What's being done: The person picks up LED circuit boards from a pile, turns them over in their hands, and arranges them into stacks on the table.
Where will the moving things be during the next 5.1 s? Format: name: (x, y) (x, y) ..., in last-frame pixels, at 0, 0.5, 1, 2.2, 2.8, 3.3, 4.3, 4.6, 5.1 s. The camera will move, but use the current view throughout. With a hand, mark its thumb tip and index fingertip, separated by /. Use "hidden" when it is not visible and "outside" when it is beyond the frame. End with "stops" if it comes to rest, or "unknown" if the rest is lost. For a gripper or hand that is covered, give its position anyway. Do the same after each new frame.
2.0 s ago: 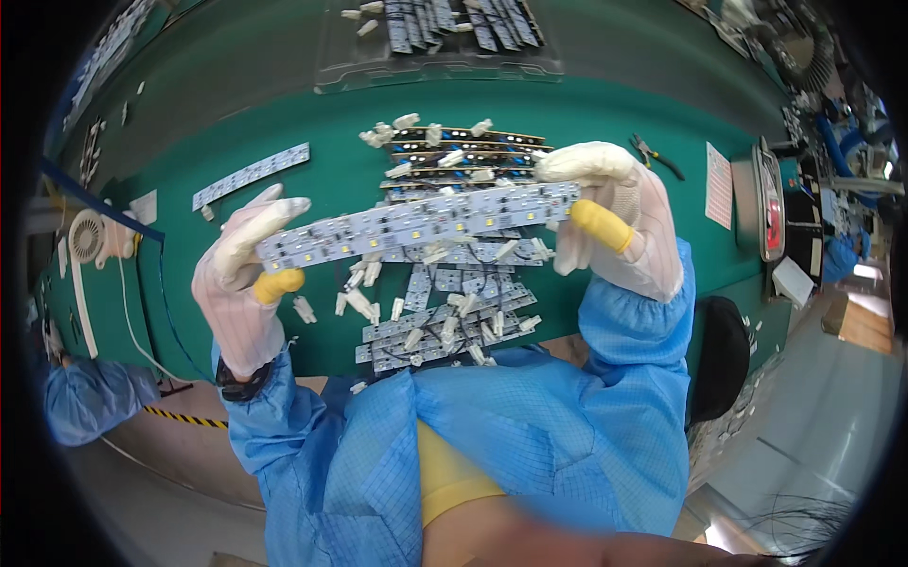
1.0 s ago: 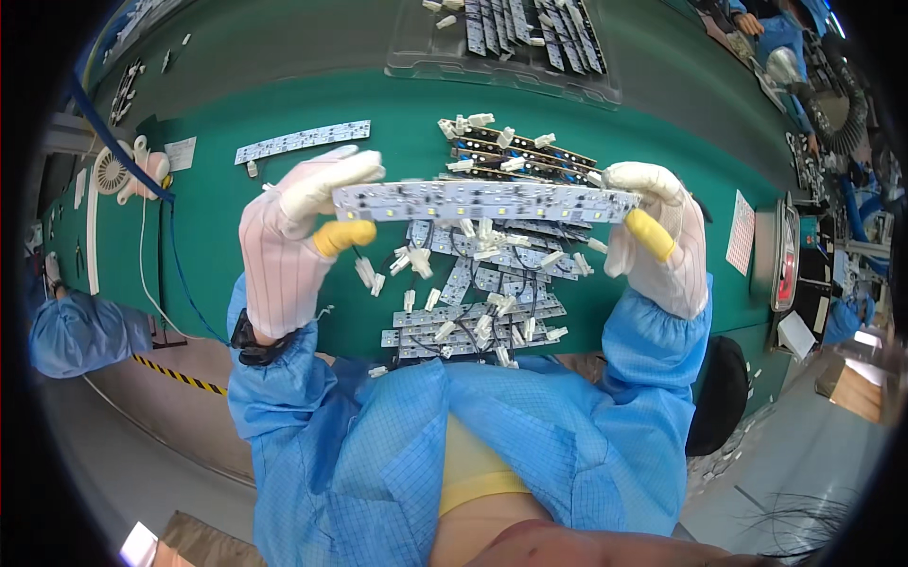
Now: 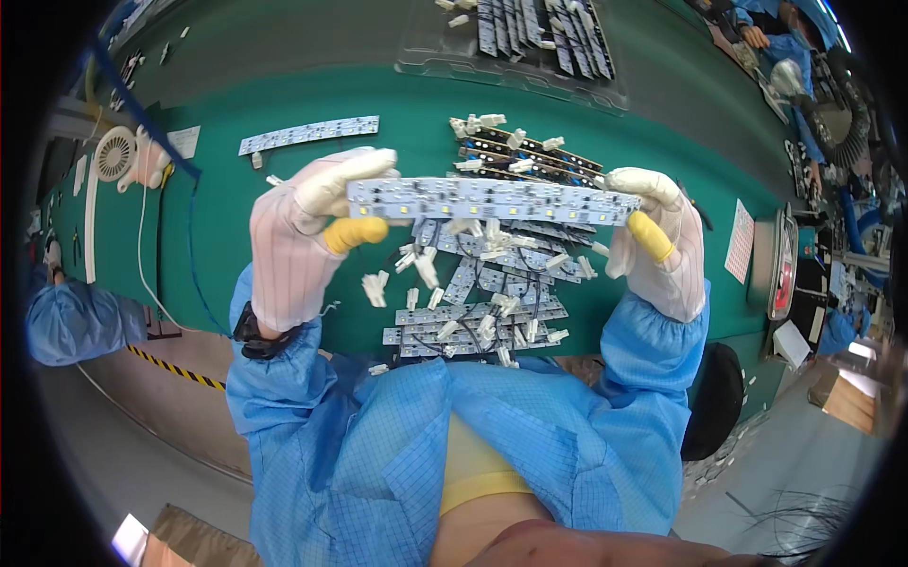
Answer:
white LED circuit board: (494, 198) (496, 203) (477, 211) (489, 194) (486, 190) (474, 180) (319, 113) stops
white LED circuit board: (536, 145) (536, 145) (536, 145) (536, 145) (536, 145) (536, 145) (493, 151) (519, 175) (532, 187)
left hand: (391, 220)/(381, 157) (398, 227)/(381, 162) (369, 170)/(353, 131) (394, 237)/(395, 172) (338, 168)/(350, 152) (312, 161)/(355, 133) (420, 127)/(460, 114) (443, 187)/(444, 135) (440, 218)/(426, 146)
right hand: (643, 219)/(615, 181) (648, 212)/(617, 175) (632, 270)/(588, 200) (642, 192)/(599, 165) (633, 210)/(594, 215) (610, 213)/(590, 157) (572, 187)/(603, 133) (625, 181)/(607, 143) (657, 186)/(634, 147)

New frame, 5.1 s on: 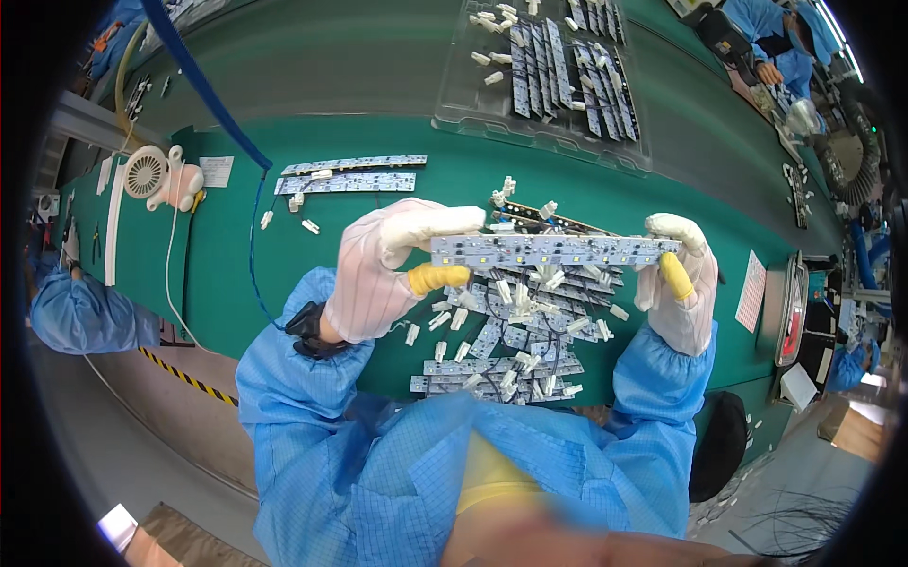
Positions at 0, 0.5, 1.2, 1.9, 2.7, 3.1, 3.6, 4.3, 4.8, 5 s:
white LED circuit board: (556, 251) (520, 258) (546, 236) (548, 245) (538, 247) (544, 251) (554, 248) (546, 244) (536, 239) (538, 235)
left hand: (475, 289)/(463, 216) (446, 276)/(466, 165) (459, 273)/(456, 175) (463, 277)/(457, 206) (444, 272)/(441, 200) (427, 238)/(419, 180) (422, 214)/(416, 166) (419, 223)/(411, 169) (450, 266)/(451, 194) (442, 211)/(430, 162)
right hand: (672, 260)/(654, 218) (637, 267)/(623, 236) (658, 255)/(642, 227) (681, 275)/(642, 225) (683, 285)/(646, 235) (666, 286)/(642, 243) (662, 292)/(626, 247) (668, 279)/(634, 239) (653, 251)/(633, 221) (653, 284)/(632, 240)

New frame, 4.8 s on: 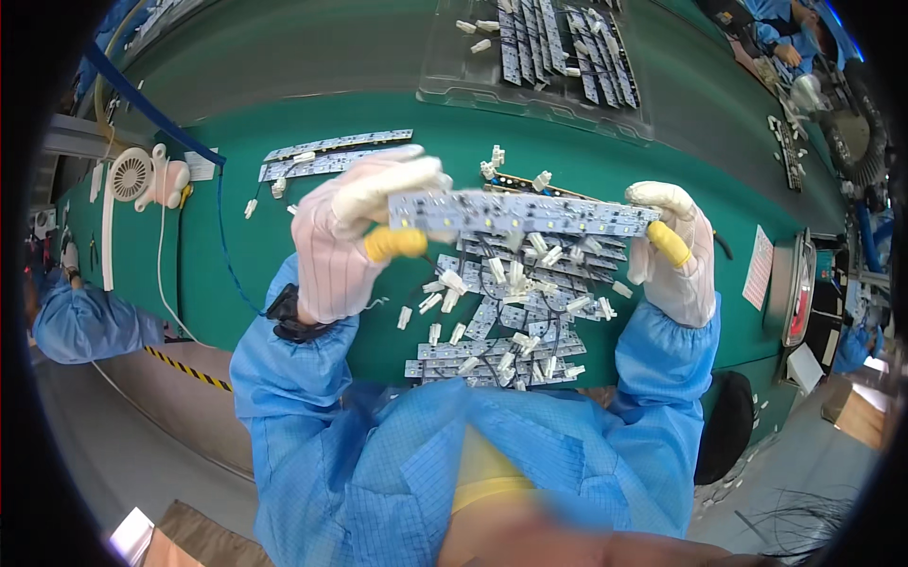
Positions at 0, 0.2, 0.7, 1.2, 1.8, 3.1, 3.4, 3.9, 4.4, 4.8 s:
white LED circuit board: (525, 213) (526, 209) (527, 205) (525, 224) (514, 208) (403, 129) (339, 124) stops
white LED circuit board: (548, 189) (548, 189) (548, 189) (548, 189) (548, 189) (548, 189) (546, 187) (546, 178) (541, 206) (537, 211)
left hand: (428, 246)/(429, 167) (421, 186)/(409, 135) (422, 227)/(424, 159) (426, 174)/(419, 133) (397, 196)/(395, 132) (292, 135)/(314, 109) (268, 140)/(276, 118) (401, 162)/(461, 127) (442, 222)/(466, 183) (447, 254)/(443, 177)
right hand: (655, 223)/(633, 191) (656, 261)/(631, 211) (667, 228)/(634, 192) (689, 296)/(630, 227) (685, 263)/(626, 203) (632, 224)/(624, 171) (600, 203)/(600, 188) (650, 200)/(652, 191) (641, 210)/(628, 184) (669, 224)/(638, 186)

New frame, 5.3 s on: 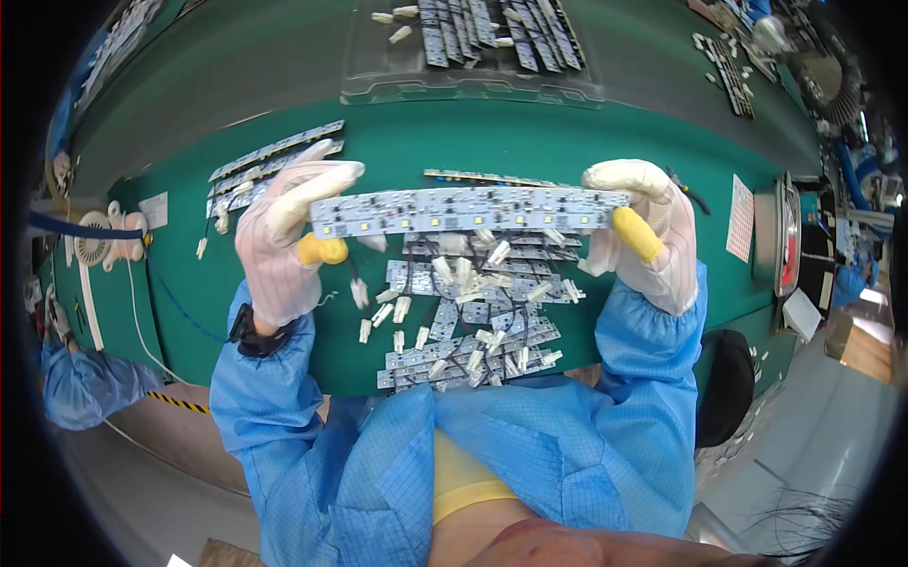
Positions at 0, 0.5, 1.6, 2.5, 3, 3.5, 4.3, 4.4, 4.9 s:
white LED circuit board: (470, 210) (470, 207) (455, 196) (454, 209) (453, 194) (475, 184) (319, 124) (271, 137) (267, 144)
white LED circuit board: (492, 177) (492, 177) (492, 177) (492, 177) (492, 177) (492, 177) (492, 177) (492, 177) (473, 184)
left hand: (346, 236)/(344, 174) (336, 196)/(334, 152) (346, 199)/(335, 141) (337, 173)/(333, 142) (327, 232)/(330, 150) (332, 193)/(347, 167) (218, 143)/(232, 124) (199, 156)/(209, 136) (314, 182)/(389, 152)
right hand: (635, 217)/(596, 171) (640, 245)/(581, 187) (606, 223)/(578, 175) (621, 255)/(560, 192) (640, 220)/(576, 159) (635, 210)/(583, 175) (558, 200)/(557, 142) (555, 188)/(551, 151) (556, 195)/(558, 177)

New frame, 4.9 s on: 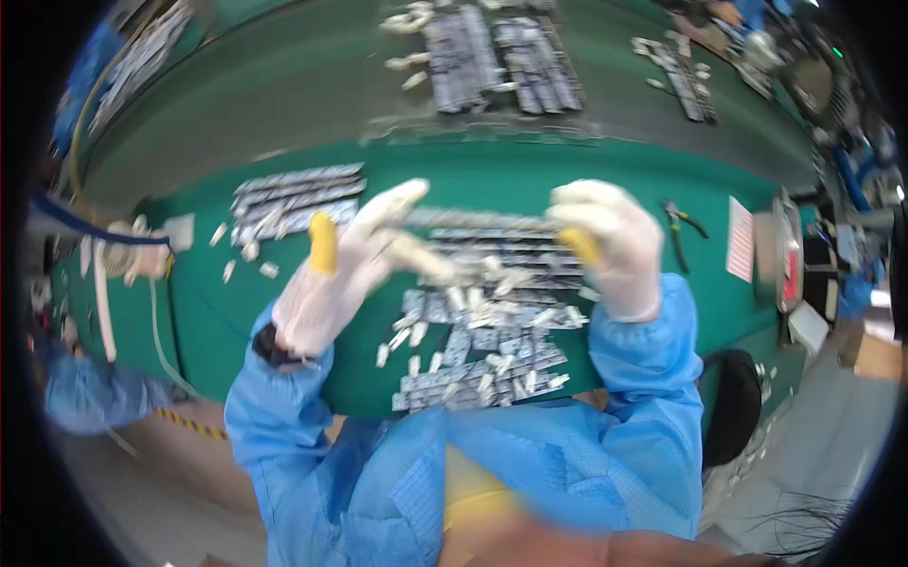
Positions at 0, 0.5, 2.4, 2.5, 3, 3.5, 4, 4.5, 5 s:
white LED circuit board: (482, 221) (428, 217) (400, 229) (407, 227) (487, 233) (492, 241) (486, 245) (479, 245) (472, 239)
bunch of LED circuit boards: (682, 81) (682, 81) (488, 167) (486, 191) (498, 189) stops
left hand: (346, 217)/(408, 193) (345, 238)/(350, 192) (305, 227)/(332, 196) (293, 224)/(326, 198) (363, 240)/(400, 196) (411, 295)/(392, 227) (383, 283)/(374, 220) (360, 238)/(357, 193) (366, 265)/(350, 203)
right hand: (556, 228)/(556, 212) (626, 97)/(682, 82) (555, 197)/(531, 161) (537, 210)/(513, 175) (609, 245)/(571, 189) (606, 217)/(586, 181) (633, 243)/(598, 192) (632, 266)/(581, 222) (635, 250)/(582, 202)

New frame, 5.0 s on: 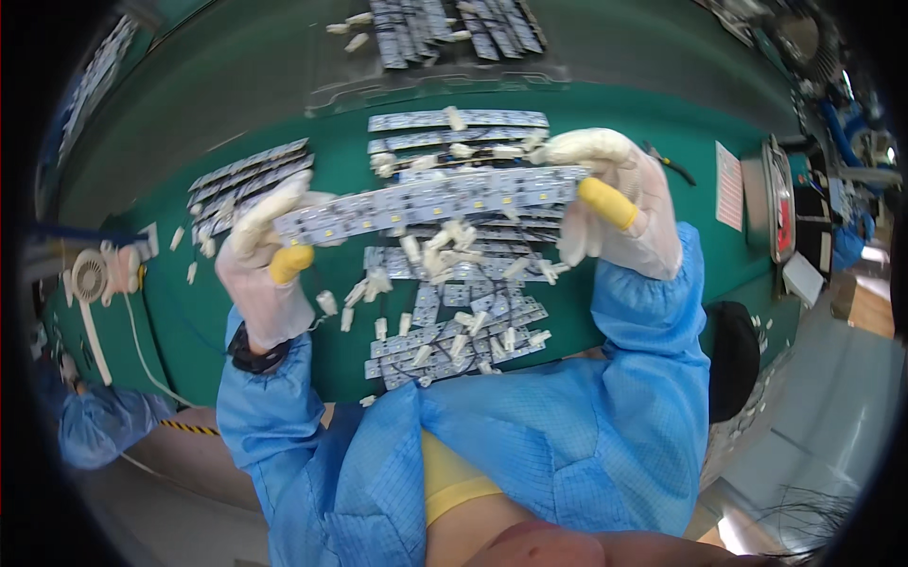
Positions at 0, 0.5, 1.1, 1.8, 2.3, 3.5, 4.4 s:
white LED circuit board: (430, 200) (426, 201) (420, 198) (436, 198) (425, 195) (252, 141) (252, 141)
white LED circuit board: (458, 119) (458, 119) (458, 119) (458, 119) (458, 119) (456, 119) (467, 296)
left hand: (312, 241)/(295, 175) (320, 212)/(298, 163) (313, 240)/(306, 172) (314, 230)/(310, 167) (298, 246)/(328, 190) (191, 162)/(194, 137) (396, 341)/(358, 266)
right hand: (618, 204)/(555, 151) (592, 216)/(557, 166) (619, 194)/(570, 137) (610, 200)/(570, 161) (598, 174)/(551, 148) (538, 115)/(536, 102) (659, 260)/(612, 188)

